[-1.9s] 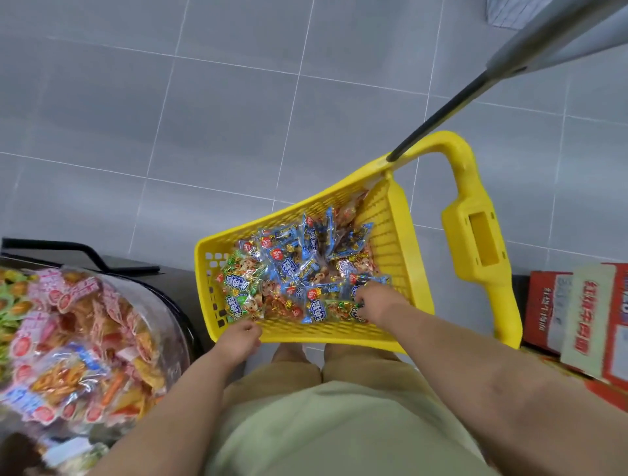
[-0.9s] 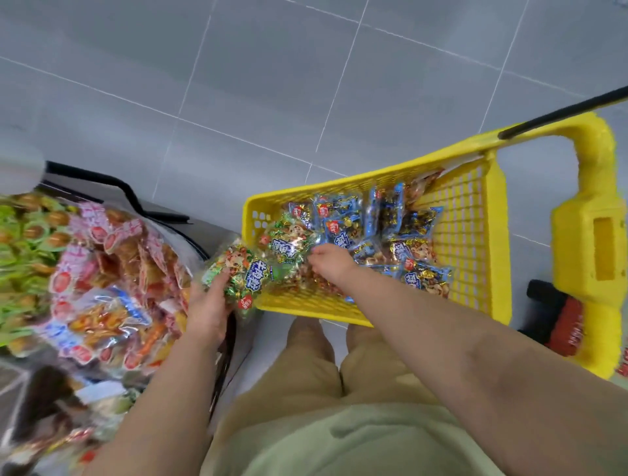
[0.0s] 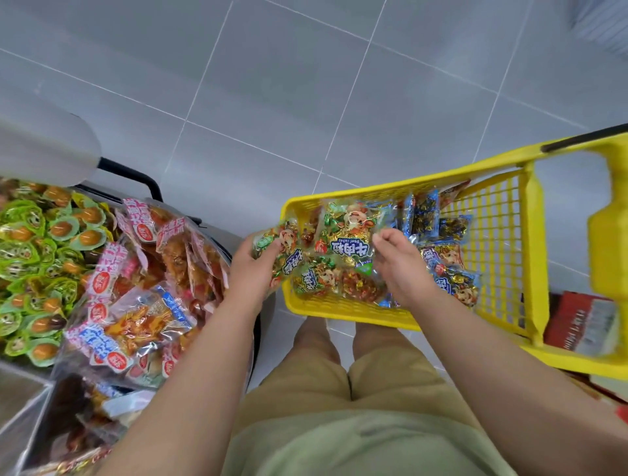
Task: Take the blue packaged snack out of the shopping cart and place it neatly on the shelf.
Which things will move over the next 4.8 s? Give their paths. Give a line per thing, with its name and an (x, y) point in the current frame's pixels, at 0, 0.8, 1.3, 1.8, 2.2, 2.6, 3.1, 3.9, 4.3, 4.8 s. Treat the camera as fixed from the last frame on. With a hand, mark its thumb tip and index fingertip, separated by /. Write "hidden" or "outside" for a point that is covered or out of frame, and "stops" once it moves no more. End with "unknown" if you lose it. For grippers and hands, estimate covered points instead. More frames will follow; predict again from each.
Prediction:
green snack packet: (348, 234) (265, 249) (267, 252) (282, 293) (222, 447) outside outside outside outside outside
green snack packet: (316, 277) (316, 270) (330, 265) (373, 298) (307, 449) outside outside outside outside outside
left hand: (277, 237)/(274, 231) (277, 254)/(259, 235) (276, 256)/(256, 238) (292, 293)/(233, 269) (227, 439)/(190, 419) outside outside outside outside outside
right hand: (371, 238)/(377, 247) (322, 271)/(341, 258) (343, 260)/(352, 263) (372, 264)/(369, 270) (310, 399)/(308, 351) outside outside outside outside outside

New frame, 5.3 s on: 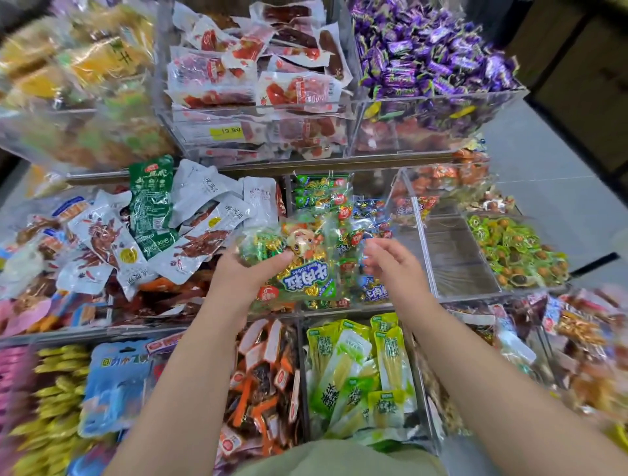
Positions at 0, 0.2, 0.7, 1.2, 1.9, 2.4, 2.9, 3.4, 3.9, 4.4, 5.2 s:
green snack packet: (257, 250) (255, 253) (251, 258) (253, 265) (259, 259) (318, 236) (340, 284) (344, 284) (344, 289) (337, 279) (331, 280)
green snack packet: (300, 261) (319, 265) (357, 255) (319, 264) (329, 259) (333, 259) stops
left hand: (294, 252)/(265, 233) (316, 247)/(292, 231) (245, 236)/(232, 228) (248, 245)/(236, 238) (258, 249)/(250, 236) (302, 245)/(295, 234) (288, 229)/(284, 217) (336, 294)/(332, 223) (335, 304)/(331, 245) (332, 297)/(327, 229) (334, 300)/(337, 218)
right hand: (360, 245)/(358, 243) (326, 270)/(330, 250) (372, 258)/(380, 232) (318, 285)/(306, 248) (320, 275)/(354, 226) (355, 262)/(357, 262) (358, 292)/(355, 275) (339, 297)/(353, 259) (336, 304)/(356, 235) (333, 295)/(342, 245) (327, 300)/(350, 231)

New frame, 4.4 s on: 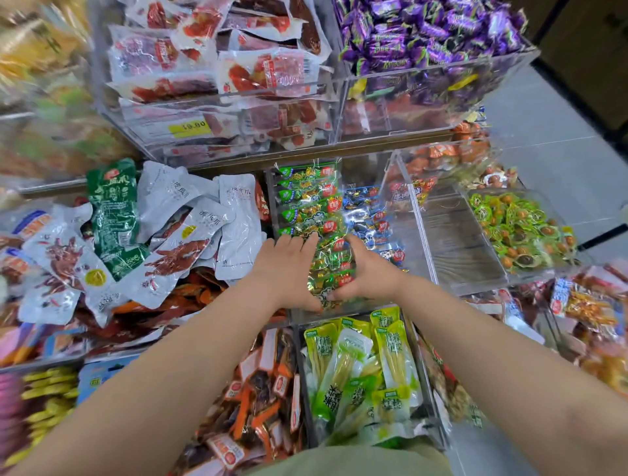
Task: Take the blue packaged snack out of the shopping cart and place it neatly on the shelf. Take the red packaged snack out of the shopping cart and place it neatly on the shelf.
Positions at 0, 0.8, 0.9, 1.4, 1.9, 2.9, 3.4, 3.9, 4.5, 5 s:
left hand: (326, 303)/(316, 228) (329, 305)/(327, 214) (324, 300)/(326, 210) (322, 306)/(333, 215) (320, 304)/(331, 214) (375, 420)/(372, 432) outside outside (606, 442)/(601, 446) outside
right hand: (327, 300)/(335, 242) (322, 306)/(342, 226) (320, 299)/(341, 223) (361, 196)/(359, 200) (335, 181)/(332, 194) (440, 444)/(429, 455) outside outside outside outside

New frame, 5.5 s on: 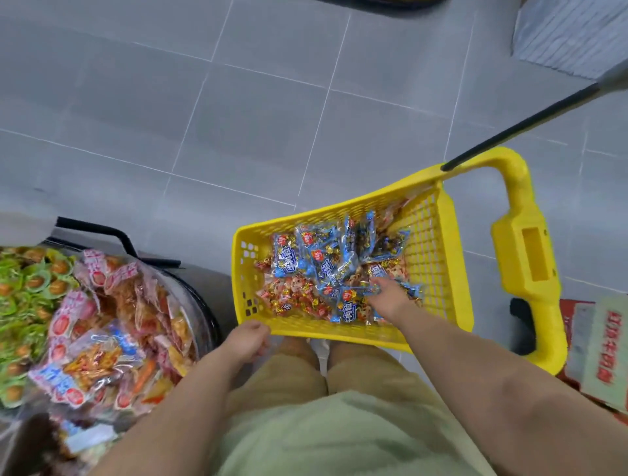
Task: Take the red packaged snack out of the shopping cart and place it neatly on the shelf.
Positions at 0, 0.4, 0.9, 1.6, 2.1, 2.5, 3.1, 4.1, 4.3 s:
blue snack packet: (353, 299) (350, 297) (309, 288) (274, 285) (278, 283) (267, 297) (252, 295) outside outside
blue snack packet: hidden hidden hidden (360, 291) (298, 277) (293, 285) (277, 268) outside outside
blue snack packet: (363, 236) (363, 236) (363, 236) (363, 236) (363, 236) (360, 230) (357, 246) (151, 456) outside
left hand: (266, 329)/(268, 337) (276, 309)/(279, 318) (303, 288)/(288, 273) (271, 282)/(269, 277) (290, 263)/(295, 259) (277, 277)/(280, 270) (259, 266)/(257, 266) outside outside
right hand: (373, 297)/(369, 279) (356, 296)/(357, 298) (323, 269)/(327, 272) (374, 291)/(370, 290) (291, 288)/(293, 263) (331, 239)/(352, 231) (364, 252)/(373, 242) (170, 450)/(136, 442) outside

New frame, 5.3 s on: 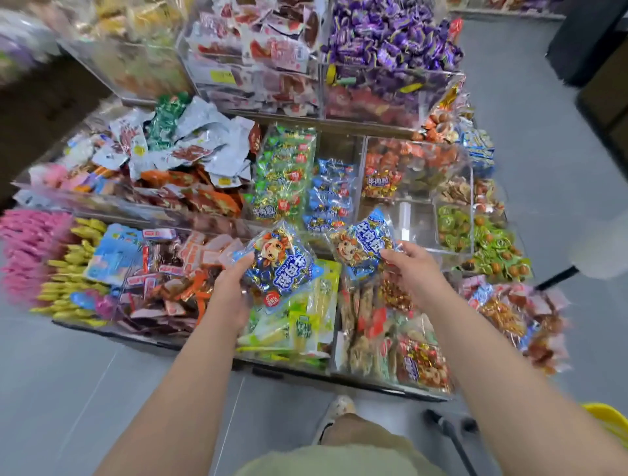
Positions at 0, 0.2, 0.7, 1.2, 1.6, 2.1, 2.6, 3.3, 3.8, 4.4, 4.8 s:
blue snack packet: hidden hidden hidden hidden hidden hidden hidden (284, 156) (281, 156) (329, 141) (332, 128)
blue snack packet: (278, 263) (270, 224) (280, 173) (282, 152) (281, 152) (286, 154) (299, 137) (332, 150) (335, 157) (337, 154) (339, 152)
blue snack packet: (361, 242) (355, 193) (334, 175) (331, 155) (333, 151) (336, 136) stops
left hand: (256, 256)/(265, 256) (244, 213)/(261, 212) (268, 156)/(276, 164) (281, 130)/(275, 135) (279, 135)/(274, 137) (285, 134)/(282, 137) (292, 107)/(282, 121) (276, 141)/(269, 141) (268, 137)/(261, 146) (304, 140)/(304, 145) (311, 132)/(311, 129)
right hand: (377, 249)/(383, 246) (368, 196)/(375, 192) (342, 183)/(346, 182) (341, 149)/(346, 144) (337, 163)/(333, 160) (325, 142)/(325, 148) (306, 143)/(318, 154) (339, 148)/(335, 143) (329, 167)/(331, 153) (317, 149)/(323, 152) (322, 129)/(337, 136)

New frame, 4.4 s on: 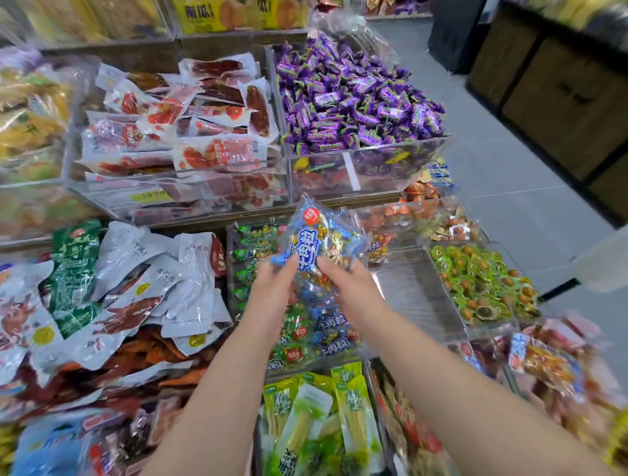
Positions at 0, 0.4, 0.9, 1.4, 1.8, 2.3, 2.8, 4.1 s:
left hand: (293, 255)/(293, 260) (306, 252)/(302, 243) (324, 273)/(298, 232) (310, 308)/(268, 242) (312, 305)/(272, 244) (277, 274)/(279, 266) (364, 469)/outside outside
right hand: (313, 263)/(318, 259) (325, 251)/(331, 237) (331, 263)/(314, 230) (324, 262)/(313, 228) (306, 266)/(310, 218) (328, 269)/(321, 259) outside outside

